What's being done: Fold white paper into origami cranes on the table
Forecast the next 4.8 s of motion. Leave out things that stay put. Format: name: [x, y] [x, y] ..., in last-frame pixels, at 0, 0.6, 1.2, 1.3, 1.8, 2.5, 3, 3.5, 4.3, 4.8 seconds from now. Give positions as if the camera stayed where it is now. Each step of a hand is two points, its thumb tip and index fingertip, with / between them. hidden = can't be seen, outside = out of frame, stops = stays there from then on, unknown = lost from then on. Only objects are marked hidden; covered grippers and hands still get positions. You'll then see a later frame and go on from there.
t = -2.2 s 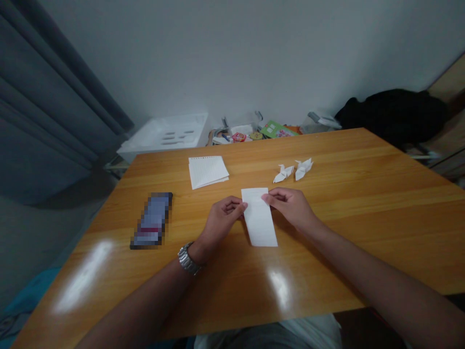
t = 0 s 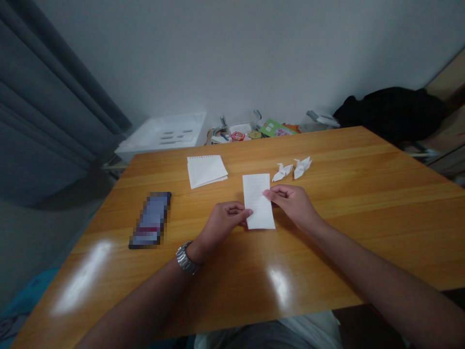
folded white paper sheet: [258, 202] [259, 196] [260, 190] [257, 188] [257, 194] [259, 204] [256, 203] [255, 205] [245, 198] [246, 198]
left hand: [253, 212]/[251, 216] [253, 210]/[249, 215] [247, 205]/[245, 208] [244, 203]/[243, 206] [241, 201]/[240, 201] [240, 200]/[237, 196] [238, 199]/[237, 193] [248, 218]/[254, 212] [243, 226]/[247, 207] [249, 231]/[247, 208]
right hand: [264, 192]/[264, 197] [267, 188]/[266, 192] [272, 183]/[273, 177] [273, 184]/[275, 170] [267, 195]/[263, 193] [267, 196]/[261, 189] [269, 192]/[267, 190] [265, 195]/[262, 195] [258, 221]/[248, 206] [259, 226]/[249, 207]

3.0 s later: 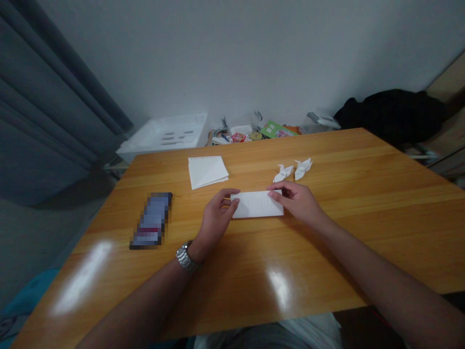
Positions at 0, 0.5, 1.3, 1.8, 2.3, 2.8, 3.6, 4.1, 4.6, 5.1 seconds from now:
folded white paper sheet: [257, 204] [256, 206] [246, 199] stops
left hand: [239, 200]/[238, 194] [249, 219]/[255, 213] [243, 227]/[248, 208] [250, 232]/[248, 209] [243, 238]/[238, 213] [237, 236]/[230, 216] [250, 230]/[247, 213] [250, 231]/[248, 212] [251, 231]/[248, 213] [248, 224]/[247, 205]
right hand: [270, 193]/[268, 191] [266, 196]/[263, 196] [259, 221]/[249, 207] [260, 227]/[250, 208] [260, 228]/[249, 208] [260, 230]/[248, 210] [260, 220]/[248, 211] [272, 216]/[260, 208] [279, 213]/[268, 205] [275, 218]/[268, 218]

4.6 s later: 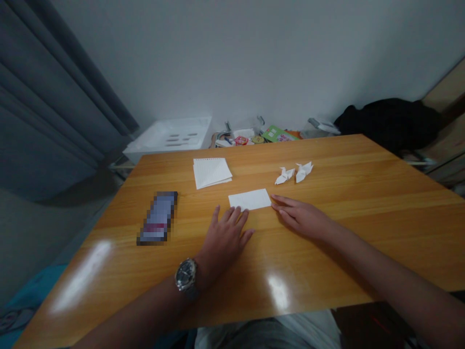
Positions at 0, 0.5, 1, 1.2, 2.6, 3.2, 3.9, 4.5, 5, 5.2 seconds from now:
left hand: [253, 230]/[250, 212] [250, 223]/[250, 205] [255, 214]/[249, 204] [254, 218]/[249, 203] [251, 223]/[249, 204] [249, 216]/[249, 204] [252, 219]/[251, 205] [250, 210]/[247, 213] [247, 214]/[248, 212] [247, 214]/[249, 212]
right hand: [280, 213]/[270, 206] [276, 218]/[270, 218] [267, 205]/[259, 201] [263, 204]/[255, 199] [261, 208]/[252, 200] [262, 223]/[254, 206] [263, 211]/[263, 215] [262, 210]/[259, 208] [264, 208]/[260, 208] [263, 214]/[260, 209]

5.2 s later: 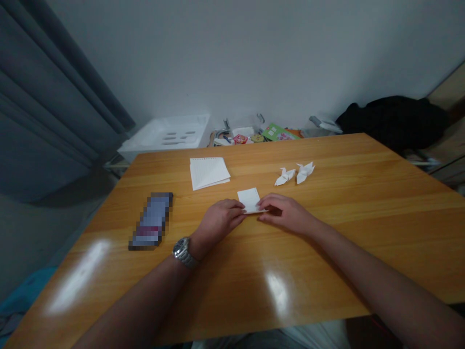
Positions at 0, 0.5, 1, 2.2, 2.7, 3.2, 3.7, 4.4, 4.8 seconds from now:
folded white paper sheet: [251, 203] [252, 202] [253, 204] [254, 209] [254, 211] stops
left hand: [245, 217]/[247, 214] [246, 215]/[247, 215] [247, 213]/[243, 214] [247, 214]/[243, 202] [247, 213]/[244, 205] [246, 209]/[245, 204] [246, 207]/[245, 203] stops
right hand: [262, 217]/[259, 212] [263, 210]/[263, 213] [263, 208]/[263, 211] [260, 206]/[258, 195] [260, 208]/[258, 200] [261, 206]/[259, 195] [261, 203]/[264, 202] stops

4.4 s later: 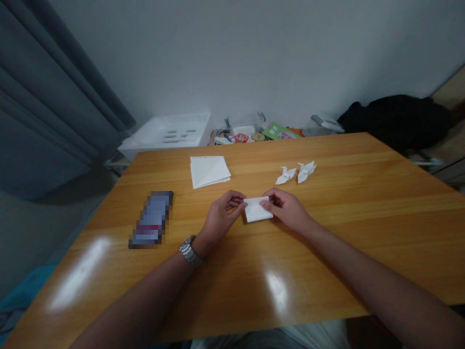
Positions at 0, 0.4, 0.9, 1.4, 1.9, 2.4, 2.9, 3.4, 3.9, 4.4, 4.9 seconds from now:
folded white paper sheet: [258, 209] [258, 209] [257, 209] [258, 209] [257, 210] [256, 211] [258, 220] [261, 209] stops
left hand: [246, 204]/[244, 200] [246, 204]/[244, 199] [246, 202]/[244, 202] [247, 202]/[245, 201] [246, 201]/[244, 202] [246, 202]/[244, 203] [251, 209]/[250, 209] [250, 208]/[247, 206] [251, 208]/[247, 208] [250, 206]/[244, 203] [250, 205]/[247, 206]
right hand: [262, 203]/[263, 202] [262, 202]/[263, 202] [262, 202]/[263, 203] [262, 202]/[264, 202] [262, 202]/[263, 202] [261, 205]/[262, 204] [260, 212]/[257, 214] [263, 202]/[262, 205] [265, 198]/[264, 201] stops

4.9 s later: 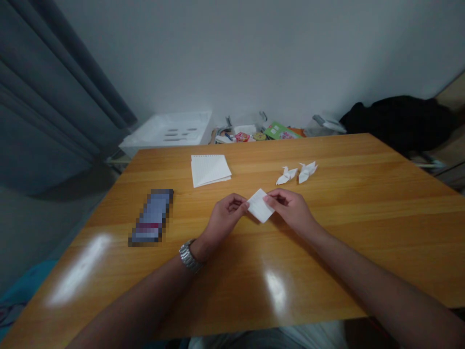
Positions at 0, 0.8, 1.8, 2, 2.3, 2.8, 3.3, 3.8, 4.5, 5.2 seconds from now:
folded white paper sheet: [261, 206] [261, 214] [263, 210] [262, 208] [261, 208] [261, 208] [258, 209] [252, 213] [258, 218] [257, 212]

